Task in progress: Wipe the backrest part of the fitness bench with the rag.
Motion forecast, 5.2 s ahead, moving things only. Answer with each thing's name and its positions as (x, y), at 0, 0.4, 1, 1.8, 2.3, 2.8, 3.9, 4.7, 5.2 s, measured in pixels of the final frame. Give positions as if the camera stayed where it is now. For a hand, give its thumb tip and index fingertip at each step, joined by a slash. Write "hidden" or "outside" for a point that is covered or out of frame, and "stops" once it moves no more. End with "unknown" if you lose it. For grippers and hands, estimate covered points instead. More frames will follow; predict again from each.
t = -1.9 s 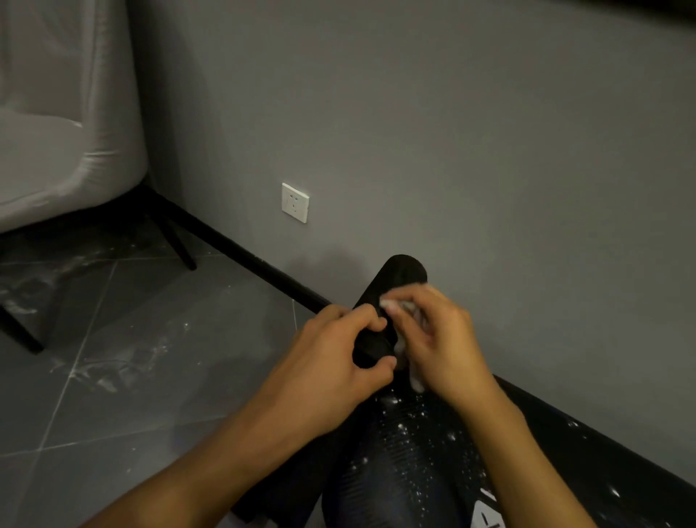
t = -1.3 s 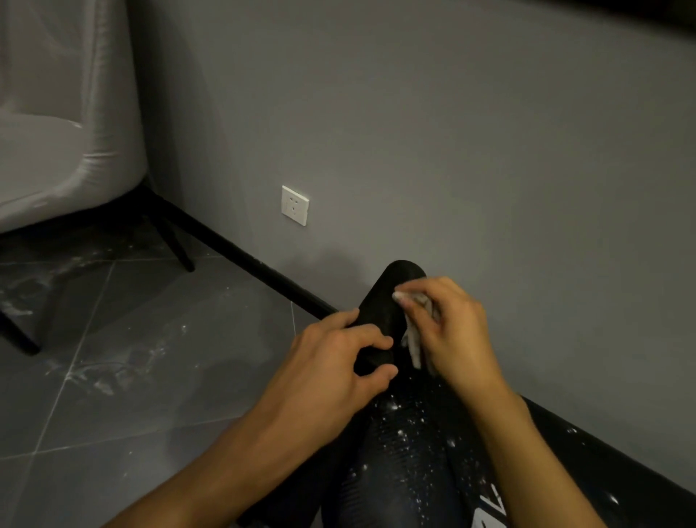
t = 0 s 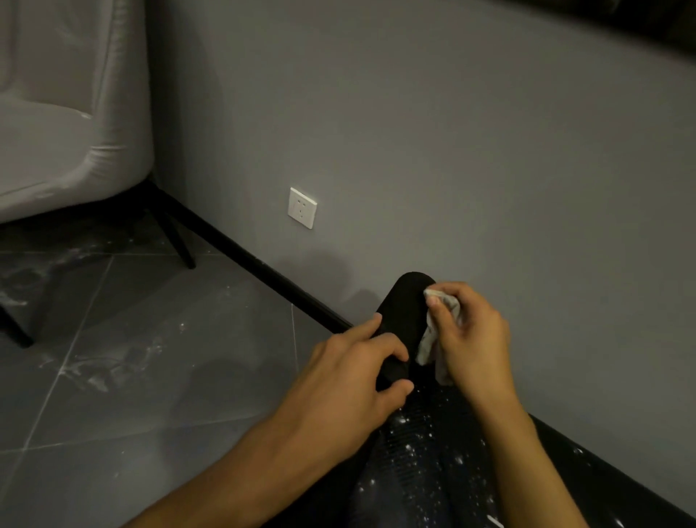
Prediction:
small grey-white rag: (437, 329) (422, 354) (426, 338) (426, 348) (419, 406) (422, 385) (421, 329) (438, 309) (440, 331)
left hand: (418, 382)/(418, 353) (419, 381)/(420, 353) (417, 381)/(424, 355) (404, 395)/(410, 341) (406, 389)/(382, 303) (406, 391)/(412, 357) (402, 387)/(402, 319) (405, 391)/(412, 338) (403, 388)/(415, 343)
right hand: (429, 295)/(425, 290) (394, 325)/(387, 324) (411, 311)/(404, 303) (416, 312)/(418, 307) (410, 362)/(404, 357) (408, 345)/(401, 339) (405, 293)/(401, 290) (435, 276)/(431, 274) (424, 300)/(418, 300)

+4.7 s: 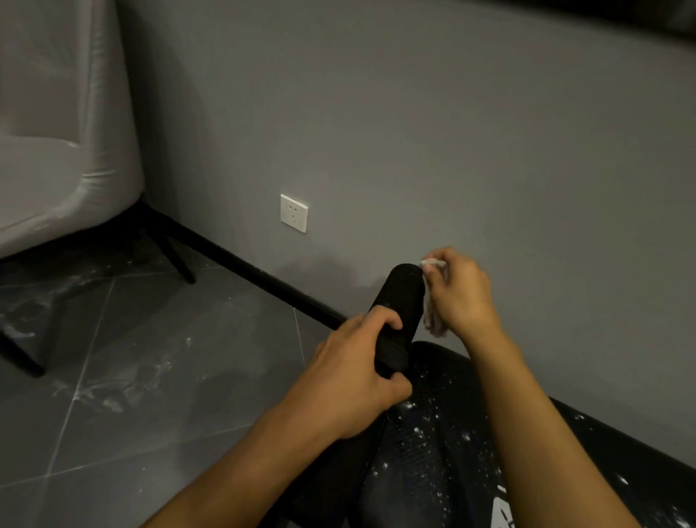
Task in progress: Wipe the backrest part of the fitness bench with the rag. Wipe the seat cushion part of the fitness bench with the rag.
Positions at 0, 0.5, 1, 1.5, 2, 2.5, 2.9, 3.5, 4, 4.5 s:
small grey-white rag: (432, 296) (435, 317) (418, 317) (417, 339) (512, 481) outside (401, 501) (400, 476) (392, 436) hidden
left hand: (406, 375)/(408, 325) (404, 373)/(411, 330) (401, 371)/(415, 338) (401, 372)/(414, 342) (411, 377)/(413, 345) outside outside/(384, 512) outside/(381, 512) stops
right hand: (426, 265)/(423, 263) (417, 289)/(412, 290) (397, 291)/(393, 292) (394, 310)/(387, 309) (500, 432)/(502, 414) (482, 468)/(452, 470) (386, 504)/(387, 468) (391, 470)/(386, 461) (386, 435)/(384, 423) (397, 388)/(399, 381)

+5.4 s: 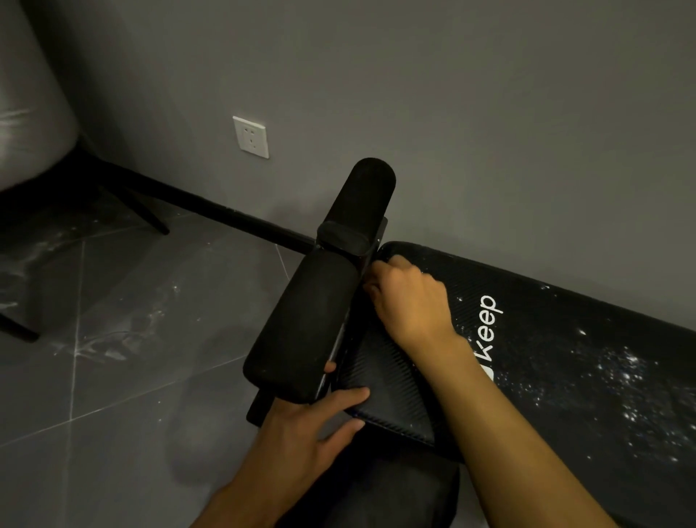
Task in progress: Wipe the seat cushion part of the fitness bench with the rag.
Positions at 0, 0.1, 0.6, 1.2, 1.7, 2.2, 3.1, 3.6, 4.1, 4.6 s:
small grey-white rag: hidden hidden (370, 359) (404, 298) (406, 278) (403, 247) (409, 279) (418, 252) (431, 242) (418, 292)
left hand: (358, 422)/(363, 389) (357, 421)/(363, 387) (363, 428)/(364, 389) (399, 383)/(392, 359) (398, 382)/(390, 363) (398, 386)/(388, 366) (398, 387)/(385, 370) (399, 384)/(388, 367) (404, 384)/(393, 364) (413, 401)/(398, 357)
right hand: (370, 280)/(371, 274) (366, 293)/(364, 283) (356, 358)/(355, 348) (394, 301)/(396, 286) (398, 281)/(399, 274) (397, 249)/(398, 241) (401, 281)/(404, 274) (412, 252)/(415, 251) (426, 245)/(424, 244) (411, 295)/(407, 292)

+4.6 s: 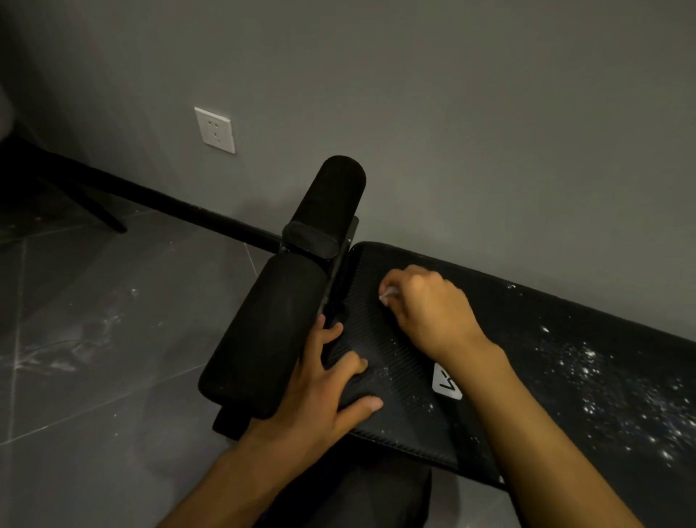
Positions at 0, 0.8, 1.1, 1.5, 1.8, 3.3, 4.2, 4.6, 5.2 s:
small grey-white rag: (389, 294) (389, 328) (377, 371) (387, 420) (382, 432) (422, 308) (427, 321) (432, 273) (423, 264)
left hand: (384, 407)/(369, 361) (385, 445)/(369, 366) (382, 446)/(369, 364) (372, 458)/(356, 368) (374, 445)/(357, 368) (394, 357)/(394, 329) (395, 357)/(388, 324) stops
right hand: (382, 298)/(378, 294) (386, 326)/(384, 321) (371, 372)/(368, 366) (377, 428)/(375, 417) (377, 431)/(376, 429) (415, 307)/(417, 299) (414, 326)/(421, 296) (430, 272)/(433, 266) (419, 269)/(417, 263)

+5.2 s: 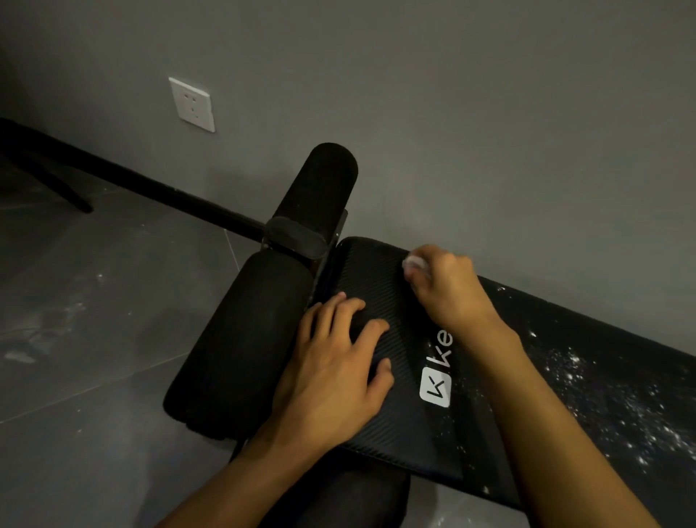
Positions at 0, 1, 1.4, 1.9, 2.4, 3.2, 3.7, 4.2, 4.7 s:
small grey-white rag: (414, 263) (402, 308) (395, 352) (412, 401) (435, 423) (436, 424) (447, 439) (459, 409) (457, 370)
left hand: (383, 361)/(376, 327) (383, 363)/(374, 331) (365, 358)/(379, 328) (380, 359)/(390, 331) (395, 352)/(402, 327) (405, 395)/(414, 349) (423, 379)/(430, 334) (416, 379)/(415, 336) (418, 354)/(420, 317)
right hand: (410, 269)/(408, 262) (394, 312)/(396, 298) (390, 349)/(389, 344) (396, 401)/(400, 393) (423, 420)/(425, 408) (431, 426)/(432, 419) (433, 449)/(445, 437) (450, 412)/(450, 401) (450, 373)/(452, 361)

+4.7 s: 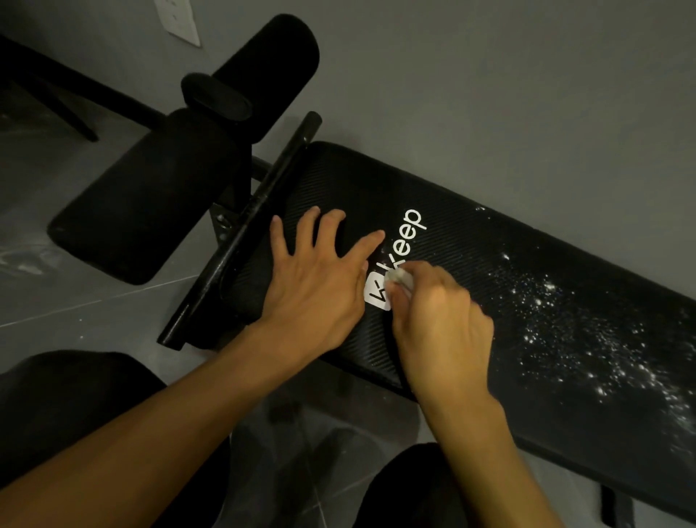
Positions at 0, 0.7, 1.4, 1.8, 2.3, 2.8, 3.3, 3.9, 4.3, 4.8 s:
small grey-white rag: (400, 280) (392, 260) (392, 265) (410, 220) (394, 154) (401, 238) (406, 295) (401, 306) (426, 383) (446, 396)
right hand: (390, 280)/(399, 272) (385, 257)/(390, 253) (381, 260)/(384, 261) (398, 221)/(406, 216) (386, 155)/(390, 152) (387, 242)/(389, 233) (390, 297)/(394, 285) (390, 306)/(390, 300) (403, 398)/(407, 367) (428, 405)/(431, 380)

